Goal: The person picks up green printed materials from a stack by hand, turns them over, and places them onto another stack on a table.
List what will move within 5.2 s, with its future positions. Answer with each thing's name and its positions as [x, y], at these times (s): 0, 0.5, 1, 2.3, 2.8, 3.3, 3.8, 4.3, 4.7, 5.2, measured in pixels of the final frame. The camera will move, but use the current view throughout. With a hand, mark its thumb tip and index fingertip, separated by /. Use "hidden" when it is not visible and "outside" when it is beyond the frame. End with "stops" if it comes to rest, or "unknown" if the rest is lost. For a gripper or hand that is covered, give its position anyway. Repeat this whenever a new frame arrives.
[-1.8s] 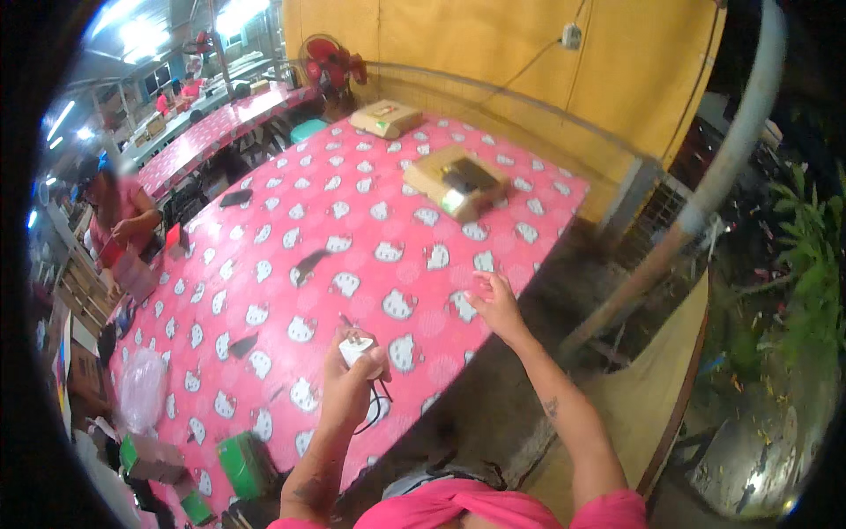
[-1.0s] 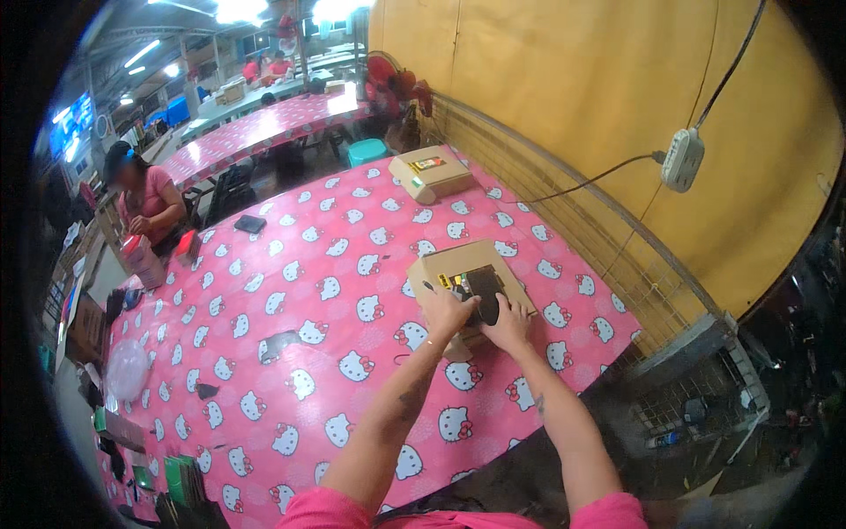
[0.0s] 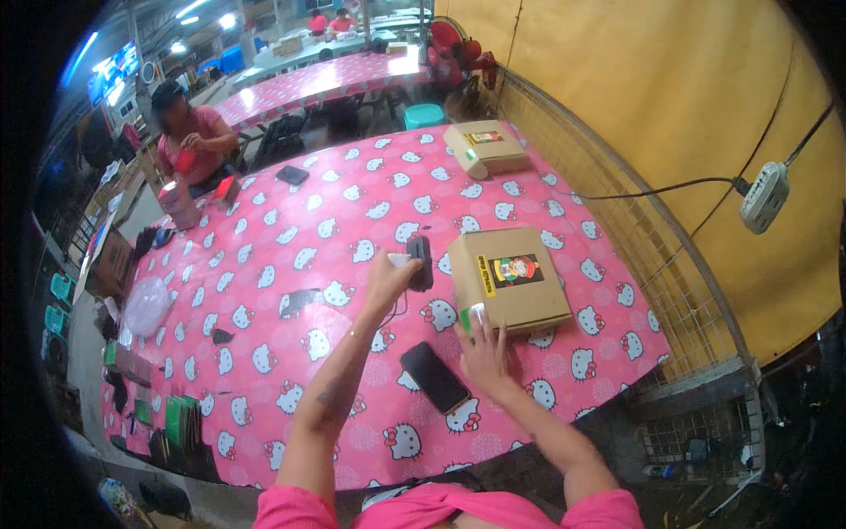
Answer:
white charger with black cable: [398, 262] [450, 222] [508, 283] hidden hidden hidden hidden hidden hidden hidden
dark power bank: [420, 263] [472, 213] [533, 268] hidden hidden hidden hidden hidden hidden hidden
black smartphone: [434, 377] [434, 377] [434, 377] [446, 362] [434, 372] stops
cardboard box with picture label: [509, 280] [526, 277] [517, 283] [506, 293] stops
left hand: [417, 262]/[400, 256] [458, 211]/[458, 223] [502, 273]/[486, 260] [307, 430]/[287, 412] [189, 446]/[172, 436] [152, 420]/[147, 414] [154, 422]/[152, 414] [132, 408]/[127, 399] [116, 377]/[113, 371] [125, 379]/[124, 376]
right hand: [464, 351]/[461, 326] [587, 279]/[583, 266] [574, 287]/[568, 275] [448, 384]/[460, 346] [289, 429]/[290, 405] [170, 425]/[167, 410] [151, 431]/[149, 423] [148, 408]/[148, 402] [156, 413]/[154, 407] [155, 411]/[155, 404]

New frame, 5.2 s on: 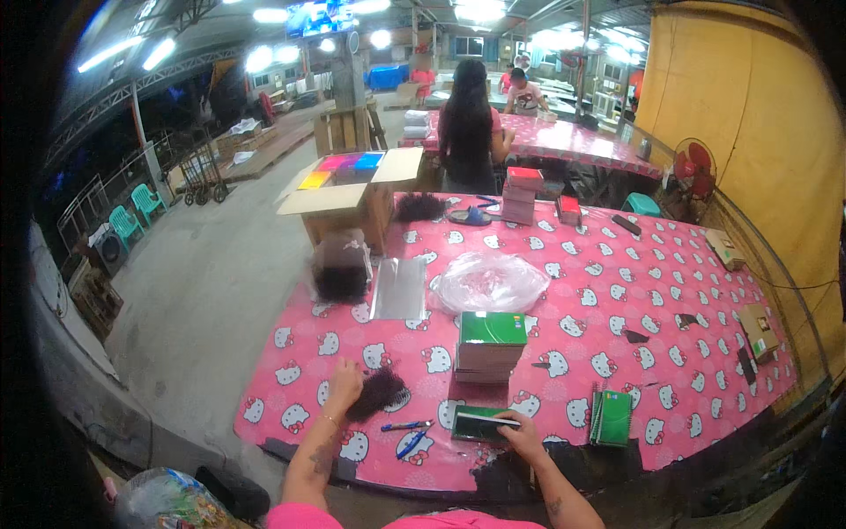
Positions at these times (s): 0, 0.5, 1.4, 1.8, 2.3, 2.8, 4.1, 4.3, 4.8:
green notebook: [485, 425] [486, 421] [486, 424] [483, 425] [484, 426] [504, 398] [507, 418] [506, 423] [514, 413]
black spiral binding coil: hidden hidden hidden hidden hidden [456, 379] [474, 407] [485, 412] [491, 395]
left hand: [360, 373]/[355, 367] [468, 429]/[469, 406] [467, 431]/[468, 407] [468, 430]/[468, 407] [469, 434]/[468, 410] [453, 392]/[454, 377] [480, 415]/[479, 400] [488, 413]/[482, 390] [506, 454]/[494, 410]
right hand: [498, 428]/[495, 419] [495, 427]/[491, 416] [493, 430]/[486, 417] [490, 428]/[484, 416] [492, 431]/[485, 419] [512, 408]/[509, 396] [515, 426]/[510, 413] [515, 430]/[510, 417] [516, 425]/[512, 410]

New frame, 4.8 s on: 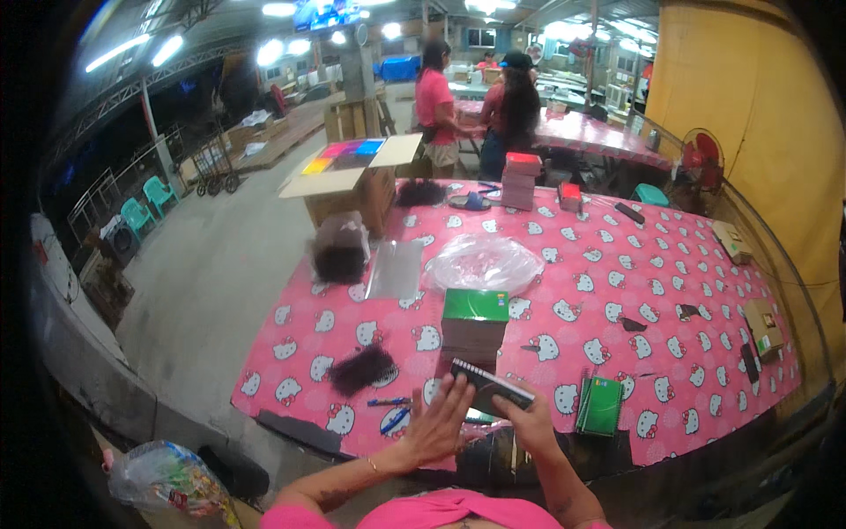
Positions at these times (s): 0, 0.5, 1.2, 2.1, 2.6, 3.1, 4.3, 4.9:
green notebook: [490, 389] [489, 387] [490, 399] [474, 390] [480, 408] [461, 400] [600, 385] [606, 401]
green notebook: [480, 417] [480, 417] [480, 417] [480, 417] [480, 417] [480, 417] [480, 417] [479, 397]
black spiral binding coil: [469, 369] [471, 366] hidden [481, 375] [479, 397] [465, 388] [582, 386] [587, 394]
left hand: [482, 432]/[470, 384] [495, 432]/[478, 376] [507, 397]/[482, 337] [504, 429]/[502, 391] [461, 408]/[469, 395] [398, 411]/[392, 392] [423, 421]/[425, 405] [456, 404]/[462, 395]
right hand: [491, 401]/[489, 386] [488, 406]/[483, 388] [484, 405]/[478, 385] [486, 402]/[485, 386] [478, 418]/[484, 386] [468, 395]/[471, 387] [606, 383]/[605, 375] [557, 412]/[555, 389]

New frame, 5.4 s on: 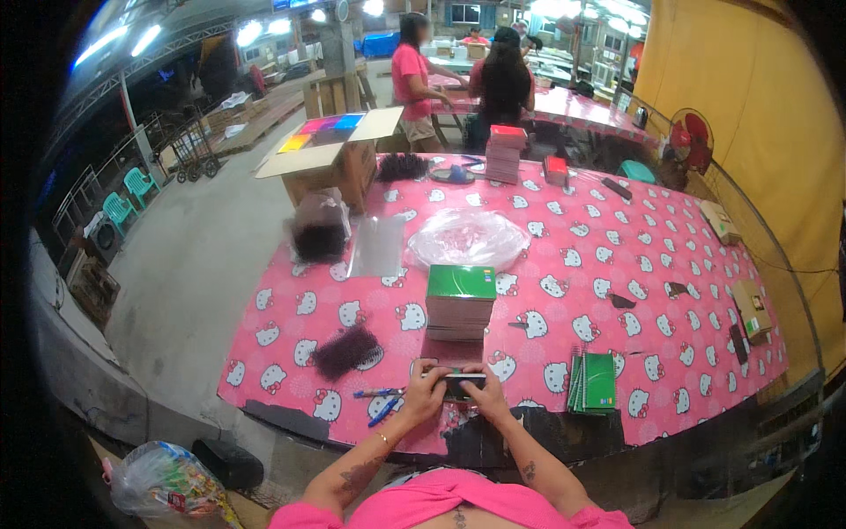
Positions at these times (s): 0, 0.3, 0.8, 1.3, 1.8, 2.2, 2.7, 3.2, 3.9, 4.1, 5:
green notebook: [459, 385] [453, 383] [450, 383] [450, 383] [450, 382] [453, 379] [455, 382] [469, 379] [470, 393] [471, 386] [477, 386]
black spiral binding coil: hidden hidden [354, 344] [407, 377] [405, 374] [414, 363] [431, 369] [447, 358] [454, 372] [456, 364] [472, 372]
left hand: [442, 383]/[447, 369] [426, 376]/[427, 362] [366, 359]/[362, 349] [411, 381]/[411, 372] [405, 374]/[406, 374] [411, 369]/[411, 365] [428, 376]/[426, 366] [458, 406]/[439, 371] [459, 391]/[438, 345] [469, 413]/[452, 364] [485, 400]/[466, 344]
right hand: [462, 384]/[466, 371] [459, 387]/[457, 377] [458, 388]/[456, 377] [460, 387]/[458, 376] [459, 386]/[458, 376] [460, 385]/[460, 375] [464, 384]/[462, 373] [472, 382]/[472, 371] [473, 387]/[473, 375] [474, 384]/[474, 371] [468, 382]/[477, 349]

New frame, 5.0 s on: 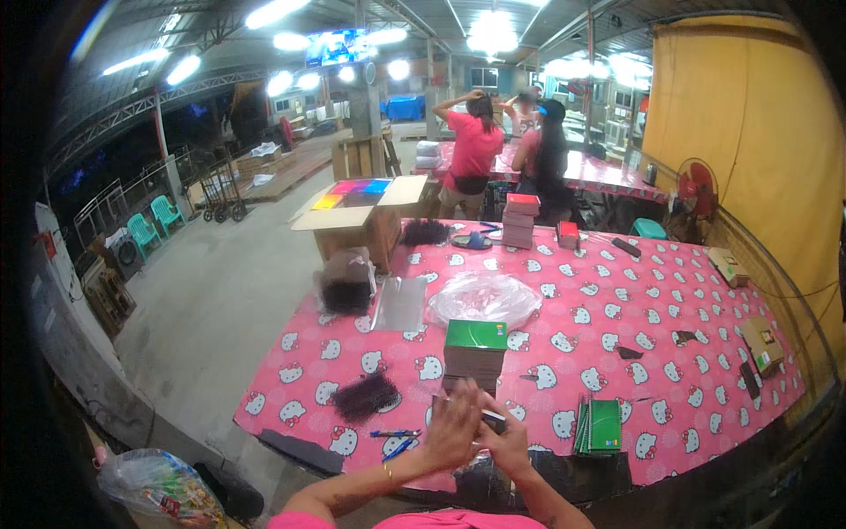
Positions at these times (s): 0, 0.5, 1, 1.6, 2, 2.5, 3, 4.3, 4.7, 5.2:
green notebook: [484, 418] [473, 408] [474, 427] [468, 428] [464, 429] [465, 428] [468, 430] [603, 421] stops
green notebook: [440, 394] [440, 394] [440, 394] [440, 394] [440, 394] [440, 394] [440, 394] [486, 396] [484, 389] [496, 339]
blue-handled pliers: [399, 448] [399, 448] [399, 448] [404, 443] [437, 437] [446, 440] [448, 440] hidden hidden [403, 452]
black spiral binding coil: [481, 410] [477, 398] [474, 418] [469, 419] [466, 416] [464, 416] [466, 417] [589, 421] stops
left hand: [492, 436]/[476, 386] [502, 448]/[494, 401] [473, 432]/[476, 411] [407, 451]/[400, 430] [430, 428]/[437, 433] [439, 424]/[444, 430] [434, 428]/[446, 433] [462, 426]/[467, 412] [477, 418]/[477, 404] [469, 370]/[478, 357]
right hand: [477, 421]/[486, 393] [486, 417]/[496, 392] [481, 436]/[485, 407] [475, 425]/[477, 416] [475, 423]/[477, 415] [470, 421]/[473, 413] [469, 418]/[473, 416] [504, 423]/[517, 396] [494, 423]/[501, 404] [480, 436]/[501, 408]

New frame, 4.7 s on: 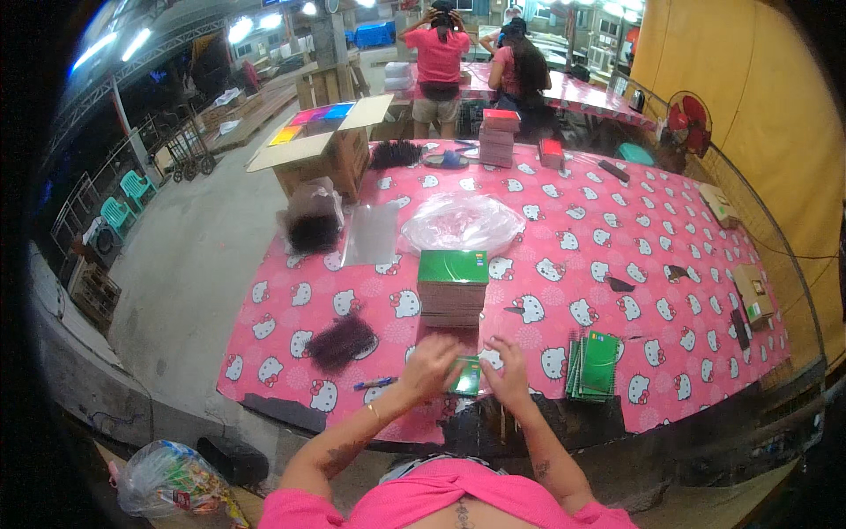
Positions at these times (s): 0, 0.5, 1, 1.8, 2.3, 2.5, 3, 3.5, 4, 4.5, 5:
green notebook: [459, 366] [465, 298] [452, 367] [452, 368] [451, 367] [451, 366] [449, 365] [467, 355] [472, 351] [462, 344] [460, 351]
black spiral binding coil: hidden hidden [360, 336] [405, 357] [415, 350] [420, 351] [422, 348] [448, 326] [449, 320] [451, 328] [453, 340]
left hand: [461, 361]/[461, 345] [449, 309]/[458, 293] [395, 348]/[386, 332] [409, 363]/[408, 356] [418, 356]/[418, 345] [423, 358]/[426, 347] [423, 356]/[423, 342] [456, 376]/[440, 329] [465, 375]/[445, 319] [468, 363]/[443, 304] [473, 363]/[447, 297]
right hand: [480, 365]/[487, 343] [466, 379]/[487, 346] [464, 369]/[470, 351] [462, 370]/[458, 359] [462, 368]/[459, 357] [464, 369]/[460, 358] [467, 369]/[462, 354] [473, 361]/[474, 344] [471, 356]/[473, 337] [458, 351]/[460, 326] [452, 354]/[459, 318]

